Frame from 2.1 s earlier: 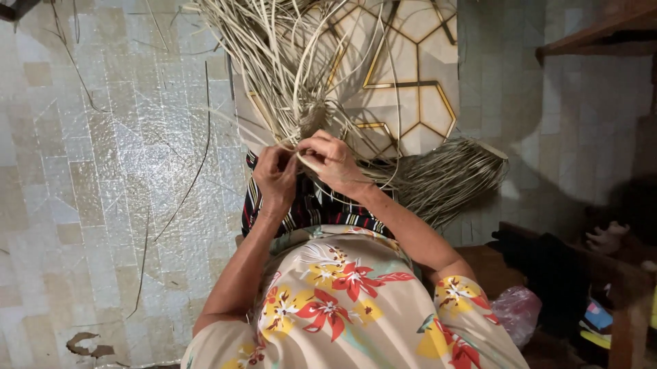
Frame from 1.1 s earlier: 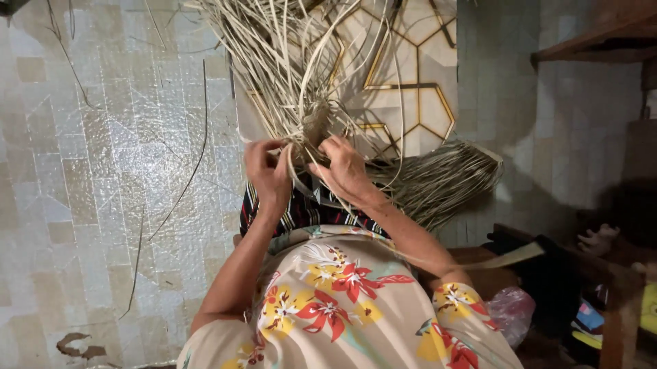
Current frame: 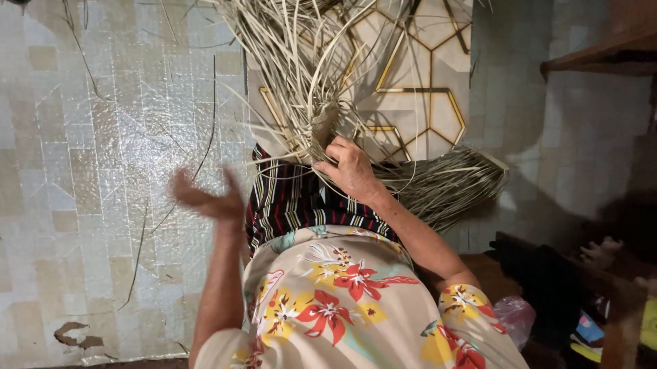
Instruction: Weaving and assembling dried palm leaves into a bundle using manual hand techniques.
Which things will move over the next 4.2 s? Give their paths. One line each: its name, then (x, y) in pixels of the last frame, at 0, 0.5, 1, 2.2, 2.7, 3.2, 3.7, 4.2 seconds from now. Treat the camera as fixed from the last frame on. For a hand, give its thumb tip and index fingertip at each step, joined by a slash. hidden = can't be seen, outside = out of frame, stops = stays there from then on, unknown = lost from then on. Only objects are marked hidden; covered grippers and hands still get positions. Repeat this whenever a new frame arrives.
left hand: (222, 161)/(177, 171) (310, 153)/(306, 152) (308, 159)/(311, 159) (304, 157)/(303, 157) (304, 155)/(303, 158) (307, 151)/(309, 158) (311, 156)/(309, 161) (312, 158)/(309, 161)
right hand: (317, 166)/(334, 163) (316, 165)/(322, 165) (318, 164)/(322, 165) (305, 145)/(297, 139) (304, 158)/(318, 162) (315, 156)/(318, 149) (327, 159)/(336, 162) (322, 164)/(318, 164)

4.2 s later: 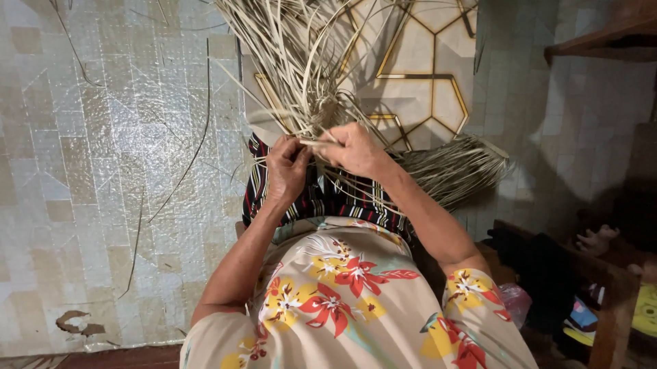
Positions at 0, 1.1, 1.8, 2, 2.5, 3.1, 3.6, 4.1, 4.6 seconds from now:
left hand: (310, 149)/(307, 152) (312, 144)/(308, 149) (247, 45)/(232, 23) (263, 119)/(259, 128) (318, 137)/(310, 138) (317, 136)/(309, 135) (311, 130)/(306, 140) (330, 181)/(325, 184) (301, 140)/(299, 141)
right hand: (321, 156)/(317, 156) (320, 162)/(334, 152) (326, 151)/(332, 156) (325, 152)/(331, 157) (314, 146)/(309, 134) (305, 137)/(309, 130) (270, 202)/(273, 200) (322, 135)/(321, 132) (314, 149)/(320, 152)

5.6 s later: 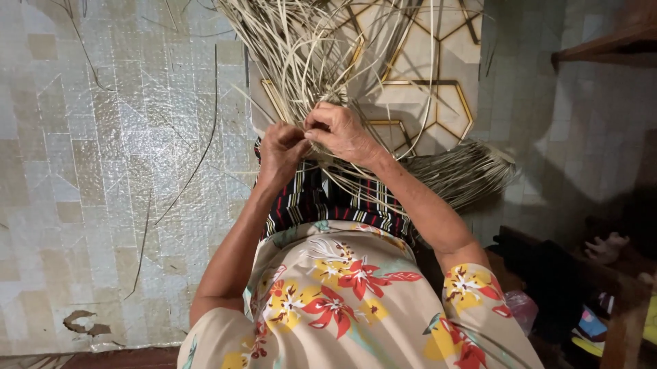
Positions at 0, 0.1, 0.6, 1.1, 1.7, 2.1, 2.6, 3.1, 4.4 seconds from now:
partly woven palm leaf piece with long loose strands: (327, 105) (327, 104) (327, 110) (328, 113) (329, 110) (326, 109) (326, 112) (327, 116) (329, 124)
right hand: (303, 135)/(307, 131) (302, 134)/(306, 130) (310, 158)/(318, 152) (325, 156)/(327, 154) (320, 147)/(305, 143) (306, 145)/(299, 132) (308, 154)/(308, 146) (325, 152)/(325, 150) (377, 94)/(376, 74)

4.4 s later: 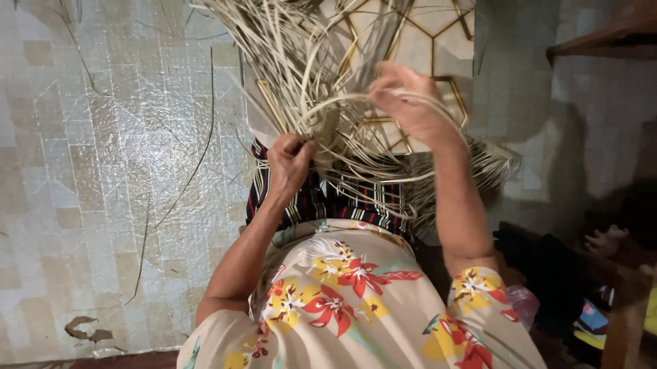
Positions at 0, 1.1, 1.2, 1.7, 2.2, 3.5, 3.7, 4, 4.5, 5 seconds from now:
partly woven palm leaf piece with long loose strands: (323, 121) (326, 120) (325, 119) (330, 121) (326, 120) (317, 112) stops
left hand: (307, 144)/(306, 153) (322, 144)/(312, 138) (321, 142)/(314, 139) (190, 63)/(197, 77) (320, 166)/(310, 155) (281, 145)/(275, 146) (288, 147)/(287, 148) (296, 146)/(296, 148) (298, 150)/(296, 148) (301, 156)/(299, 153)
right hand: (370, 89)/(369, 69) (325, 171)/(339, 151) (328, 170)/(337, 164) (335, 176)/(344, 144) (319, 176)/(324, 162) (314, 147)/(297, 141) (311, 148)/(296, 141) (302, 146)/(293, 144) (289, 146)/(293, 142) (284, 135)/(289, 136)

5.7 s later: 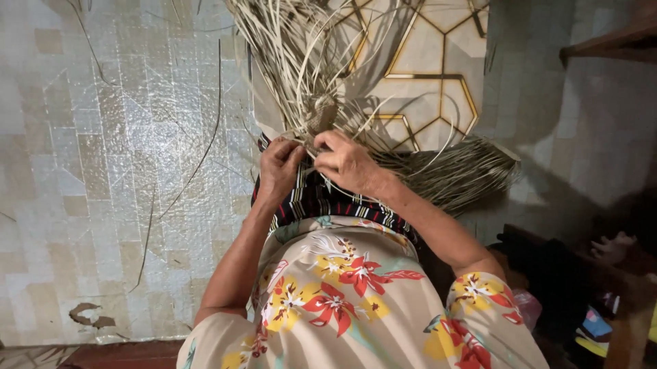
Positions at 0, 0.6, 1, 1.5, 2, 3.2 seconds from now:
partly woven palm leaf piece with long loose strands: (321, 112) (319, 117) (321, 121) (314, 124) (316, 130) (335, 115)
left hand: (303, 148)/(303, 151) (308, 146)/(300, 143) (309, 139)/(305, 155) (314, 146)/(311, 149) (317, 152)/(304, 160) (307, 150)/(308, 149)
right hand: (316, 165)/(319, 166) (324, 171)/(323, 172) (321, 208)/(325, 209) (364, 165)/(360, 131) (341, 186)/(344, 168) (354, 141)/(356, 139)

